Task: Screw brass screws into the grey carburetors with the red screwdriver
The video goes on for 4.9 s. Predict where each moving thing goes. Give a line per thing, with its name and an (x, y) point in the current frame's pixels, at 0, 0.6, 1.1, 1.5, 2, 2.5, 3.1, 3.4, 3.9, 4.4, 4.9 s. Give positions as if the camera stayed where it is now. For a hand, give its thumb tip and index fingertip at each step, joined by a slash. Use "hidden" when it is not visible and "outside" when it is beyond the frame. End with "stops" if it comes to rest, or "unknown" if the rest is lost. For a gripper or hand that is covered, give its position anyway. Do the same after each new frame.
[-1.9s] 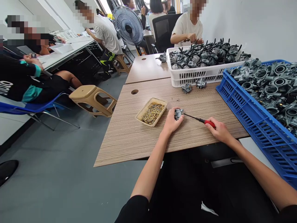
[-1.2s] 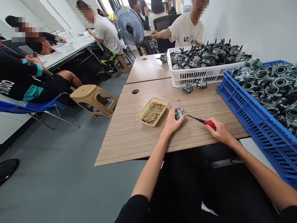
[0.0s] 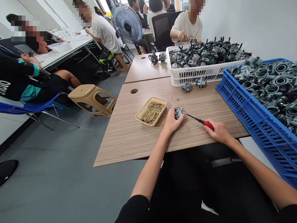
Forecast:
red-handled screwdriver: (200, 121) (202, 119) (202, 119) (202, 118) (203, 118) (205, 117) (207, 116) (209, 114) (214, 113) (212, 111) (212, 110)
left hand: (183, 114)/(180, 109) (182, 114)/(180, 109) (182, 115)/(180, 109) (182, 115)/(180, 109) (184, 117)/(184, 111) (183, 117)/(183, 111) (184, 115)/(179, 108) (218, 136)/(214, 129) (208, 128)/(209, 130) (181, 125)/(181, 126) (179, 123)/(180, 122)
right hand: (204, 126)/(204, 126) (206, 123)/(207, 123) (208, 122)/(209, 122) (207, 123)/(208, 121) (210, 119)/(210, 122) (214, 117)/(214, 122) (212, 116)/(213, 121) (214, 114)/(214, 119) (217, 114)/(215, 119) (215, 112)/(215, 113) (189, 113)/(185, 113)

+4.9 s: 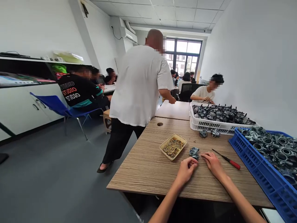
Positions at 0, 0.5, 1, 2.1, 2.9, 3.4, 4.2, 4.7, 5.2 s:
left hand: (196, 165)/(198, 164) (196, 164)/(198, 164) (197, 165)/(200, 165) (196, 160)/(196, 161) (193, 158)/(192, 158) (198, 153)/(199, 154) (197, 152)/(197, 154) stops
right hand: (204, 157)/(200, 156) (207, 158)/(207, 161) (199, 163)/(199, 167) (232, 165)/(232, 164) (231, 164)/(229, 163) (230, 165)/(227, 164) stops

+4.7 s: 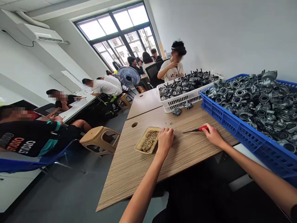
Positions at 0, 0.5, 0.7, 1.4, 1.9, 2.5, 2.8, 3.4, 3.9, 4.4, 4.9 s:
red-handled screwdriver: (196, 130) (196, 130) (196, 130) (197, 130) (197, 130) (196, 128) (190, 131) (187, 135) (183, 138) stops
grey carburetor: (170, 136) (170, 136) (170, 136) (170, 136) (170, 136) (172, 142) (173, 142) (174, 142) (174, 141) stops
left hand: (172, 132)/(174, 133) (170, 131)/(174, 133) (170, 131)/(174, 132) (168, 130)/(171, 131) (168, 132)/(172, 134) (174, 139)/(176, 138) (176, 140)/(177, 138) (176, 140)/(178, 138) (177, 140)/(176, 135) stops
right hand: (203, 128)/(202, 129) (203, 128)/(202, 129) (202, 128)/(201, 129) (202, 129)/(201, 129) (201, 129)/(201, 130) (202, 126)/(201, 127) (197, 127)/(197, 127) (194, 131)/(195, 133) (191, 138)/(190, 135) (190, 135)/(194, 133) (189, 137)/(191, 135)

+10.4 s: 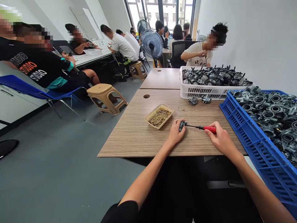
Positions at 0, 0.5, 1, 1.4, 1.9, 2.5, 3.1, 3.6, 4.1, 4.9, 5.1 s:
red-handled screwdriver: (201, 128) (205, 124) (201, 122) stops
grey carburetor: (182, 125) (183, 125) (181, 124) (181, 127) (189, 128) hidden hidden hidden hidden hidden hidden
grey carburetor: (193, 101) (193, 101) (193, 101) (193, 101) (193, 101) (193, 101) (193, 101) (193, 101) (193, 101) (186, 121) (185, 125)
left hand: (184, 126)/(185, 121) (184, 126)/(186, 120) (185, 124)/(181, 115) (175, 120)/(178, 118) (176, 121)/(178, 120) (186, 129)/(187, 127) (186, 129)/(187, 128) (185, 128)/(186, 128) (185, 130)/(187, 128) (182, 127)/(184, 126) (179, 126)/(181, 124)
right hand: (205, 130)/(209, 130) (210, 126)/(210, 125) (200, 127)/(204, 118) (179, 133)/(178, 117) (183, 135)/(186, 120) unknown

